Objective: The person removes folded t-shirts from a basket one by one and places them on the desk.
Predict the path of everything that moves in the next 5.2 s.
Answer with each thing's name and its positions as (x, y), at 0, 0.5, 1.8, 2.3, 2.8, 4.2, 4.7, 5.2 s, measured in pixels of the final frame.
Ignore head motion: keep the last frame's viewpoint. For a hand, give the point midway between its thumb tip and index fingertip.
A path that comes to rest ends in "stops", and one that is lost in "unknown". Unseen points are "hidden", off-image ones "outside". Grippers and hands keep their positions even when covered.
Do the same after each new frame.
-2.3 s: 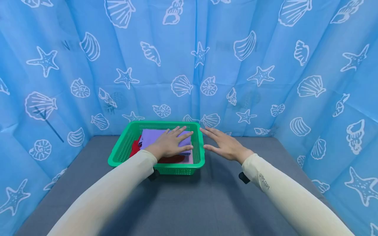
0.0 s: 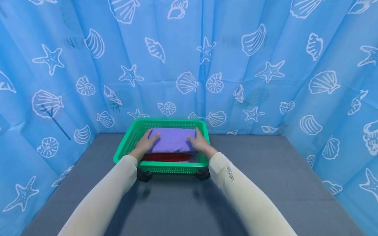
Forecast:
folded purple t-shirt: (172, 140) (169, 139) (171, 139) (171, 138) (170, 137) (172, 133) (180, 132) (189, 131)
right hand: (196, 131) (191, 134) (190, 134) (190, 134) (190, 133) (194, 130) (201, 127) (209, 127)

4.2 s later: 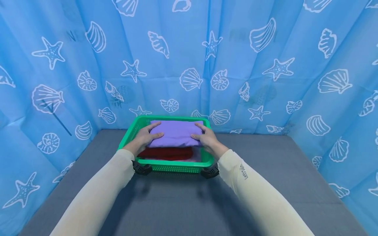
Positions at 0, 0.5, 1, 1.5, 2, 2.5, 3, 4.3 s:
folded purple t-shirt: (175, 133) (183, 131) (192, 130) (200, 130) (206, 130) (212, 131) (219, 131) (233, 131)
left hand: (166, 127) (173, 126) (180, 124) (187, 124) (194, 124) (199, 125) (205, 125) (219, 126)
right hand: (197, 128) (205, 126) (213, 126) (221, 126) (227, 126) (233, 128) (239, 129) (254, 128)

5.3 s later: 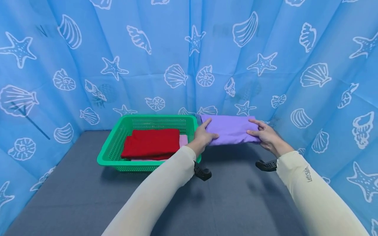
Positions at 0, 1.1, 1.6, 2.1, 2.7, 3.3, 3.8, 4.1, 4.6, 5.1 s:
folded purple t-shirt: (230, 129) (239, 138) (238, 139) (237, 141) (234, 144) stops
left hand: (218, 127) (226, 136) (226, 136) (224, 139) (224, 143) (224, 146) (228, 152) (233, 155) (216, 153) (198, 148)
right hand: (251, 125) (259, 134) (258, 136) (257, 138) (257, 141) (259, 144) (253, 138) (245, 141) (228, 146) (206, 143)

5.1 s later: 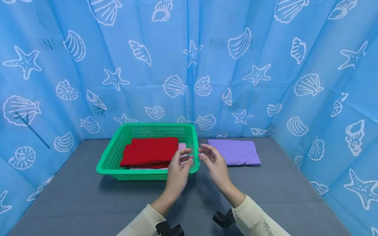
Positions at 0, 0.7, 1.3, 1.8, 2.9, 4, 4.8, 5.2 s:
folded red t-shirt: (151, 152) (151, 152) (151, 152) (151, 152) (151, 152) (152, 150) (153, 147) (153, 145)
left hand: (196, 154) (167, 145) (143, 138) (137, 140) (139, 146) (139, 144) (138, 141) (138, 139)
right hand: (204, 149) (185, 139) (179, 138) (178, 137) (174, 145) (174, 144) (175, 141) (175, 139)

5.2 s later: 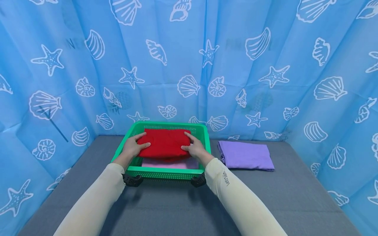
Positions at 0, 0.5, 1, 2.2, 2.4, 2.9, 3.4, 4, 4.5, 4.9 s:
folded red t-shirt: (165, 144) (165, 141) (165, 140) (166, 138) (167, 139) (170, 141) (174, 142) (184, 143) (193, 147) (203, 152)
left hand: (150, 138) (149, 134) (148, 133) (148, 133) (150, 133) (153, 136) (156, 136) (165, 138) (175, 142) (184, 148)
right hand: (187, 139) (188, 137) (188, 136) (191, 132) (193, 133) (196, 134) (202, 134) (212, 136) (222, 139) (232, 144)

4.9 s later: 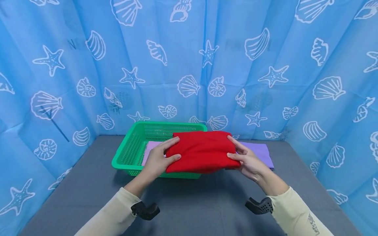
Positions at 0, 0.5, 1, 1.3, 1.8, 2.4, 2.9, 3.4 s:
folded red t-shirt: (203, 151) (214, 156) (227, 162) (236, 167) (251, 173) (263, 181) (271, 184) (279, 187)
left hand: (184, 147) (195, 153) (208, 159) (217, 163) (234, 170) (245, 180) (254, 183) (263, 185)
right hand: (231, 143) (242, 147) (257, 155) (266, 160) (281, 166) (293, 174) (301, 179) unknown

